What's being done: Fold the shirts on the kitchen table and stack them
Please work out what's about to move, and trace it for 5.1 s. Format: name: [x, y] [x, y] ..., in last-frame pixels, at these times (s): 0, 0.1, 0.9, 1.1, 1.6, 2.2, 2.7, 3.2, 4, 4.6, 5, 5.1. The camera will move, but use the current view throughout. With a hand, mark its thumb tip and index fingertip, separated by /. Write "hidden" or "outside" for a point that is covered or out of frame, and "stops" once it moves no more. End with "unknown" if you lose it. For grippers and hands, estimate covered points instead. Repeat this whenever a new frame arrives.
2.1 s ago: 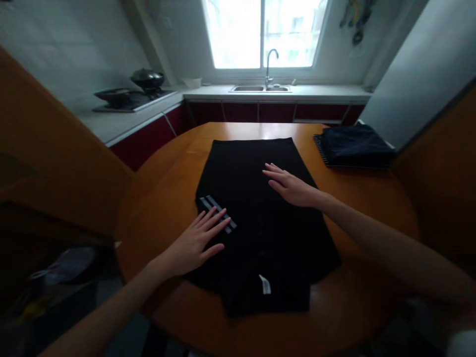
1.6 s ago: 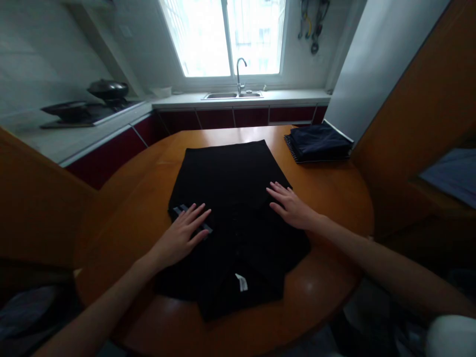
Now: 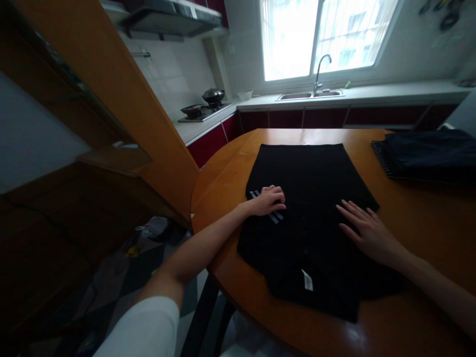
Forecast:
left hand: [286, 208]/[282, 207] [286, 209]/[282, 207] [269, 229]/[279, 215] [266, 215]/[273, 200] [265, 204]/[260, 191] [274, 217]/[280, 200] [276, 210]/[282, 202] [261, 186]/[258, 188] [265, 187]/[265, 182] [280, 228]/[290, 212] [271, 227]/[282, 214] [263, 217]/[273, 204]

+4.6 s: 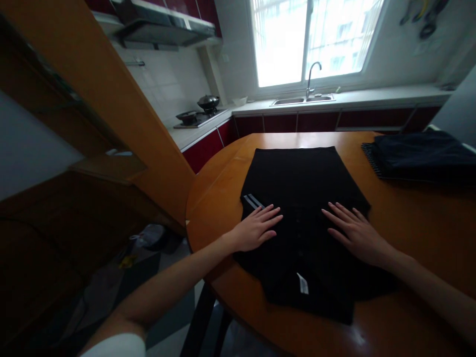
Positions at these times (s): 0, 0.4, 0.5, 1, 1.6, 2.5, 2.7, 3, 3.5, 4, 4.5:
left hand: [276, 233]/[286, 216] [267, 232]/[277, 219] [258, 222]/[269, 209] [243, 282]/[251, 247] [226, 244]/[236, 223] [272, 239]/[281, 215] [271, 236]/[278, 213] [271, 213]/[271, 196] [269, 214]/[268, 196] [266, 249]/[275, 225] [246, 277]/[260, 248]
right hand: [329, 231]/[322, 212] [330, 231]/[323, 212] [330, 231]/[323, 212] [311, 225]/[299, 207] [312, 203]/[304, 182] [332, 234]/[328, 207] [331, 236]/[326, 209] [336, 206]/[344, 192] [342, 203]/[355, 190] [330, 232]/[325, 209] [359, 290]/[342, 250]

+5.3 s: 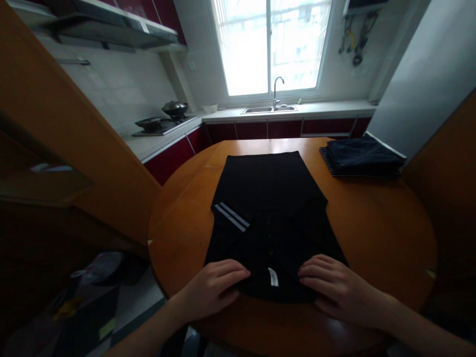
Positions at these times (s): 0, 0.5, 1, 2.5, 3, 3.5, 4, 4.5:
black polo shirt with grey-striped sleeve: [270, 220] [267, 199] [267, 194] [266, 185] stops
left hand: [236, 286]/[253, 277] [245, 209]/[238, 214] [254, 198]/[241, 195] [231, 193]/[229, 189] [229, 191]/[229, 187] [232, 176]/[231, 171] [230, 187]/[228, 183] [263, 208]/[271, 195]
right hand: [315, 294]/[300, 287] [289, 201]/[287, 201] [281, 195]/[285, 196] [298, 186]/[301, 182] [298, 183]/[301, 181] [294, 168]/[296, 167] [297, 179]/[298, 177] [269, 205]/[267, 191]

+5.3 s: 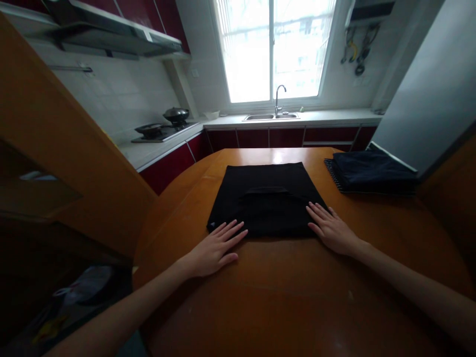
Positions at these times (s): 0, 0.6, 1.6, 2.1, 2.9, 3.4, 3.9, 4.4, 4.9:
left hand: [237, 254]/[246, 231] [268, 235]/[269, 234] [277, 223]/[277, 207] [238, 228]/[234, 211] [276, 263]/[276, 230] [274, 248]/[277, 230] [270, 229]/[273, 229] [275, 238]/[279, 230] [262, 218]/[265, 207]
right hand: [309, 224]/[305, 208] [274, 235]/[274, 237] [277, 222]/[275, 205] [307, 220]/[310, 204] [271, 234]/[267, 217] [266, 213]/[260, 201] stops

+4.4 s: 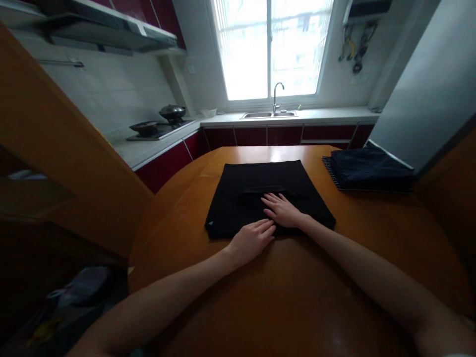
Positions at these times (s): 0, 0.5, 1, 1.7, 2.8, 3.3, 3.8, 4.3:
black polo shirt with grey-striped sleeve: [267, 199] [267, 199] [267, 199] [267, 199] [267, 199] [267, 199] [267, 209] [270, 238]
left hand: [274, 236]/[277, 228] [260, 216]/[263, 205] [259, 207]/[258, 199] [256, 201]/[247, 190] [211, 242]/[222, 227] [209, 234]/[222, 227] [201, 250]/[214, 245] [175, 277]/[191, 273]
right hand: [264, 211]/[260, 199] [266, 210]/[260, 202] [267, 202]/[268, 192] [280, 200]/[280, 188] [331, 230]/[320, 212] [331, 229]/[313, 225] [344, 241]/[327, 237] [382, 262]/[367, 252]

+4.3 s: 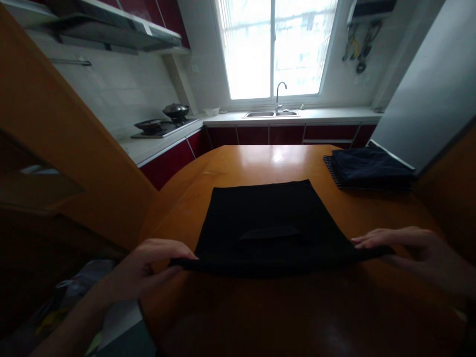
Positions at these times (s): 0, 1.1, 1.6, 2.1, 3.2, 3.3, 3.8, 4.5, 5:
black polo shirt with grey-striped sleeve: [270, 230] [266, 211] stops
left hand: [180, 264]/[195, 261] [224, 190]/[221, 191] [268, 203]/[269, 189] [232, 198]/[228, 189] [236, 227]/[232, 210] [239, 221]/[235, 205] [268, 198]/[267, 187] [267, 197]/[261, 186] [232, 198]/[224, 190]
right hand: [377, 255]/[363, 245] [304, 181]/[303, 182] [265, 195]/[263, 186] [293, 190]/[295, 181] [303, 215]/[303, 199] [299, 208]/[300, 194] [269, 198]/[266, 187] [295, 190]/[298, 180] [295, 190]/[297, 181]

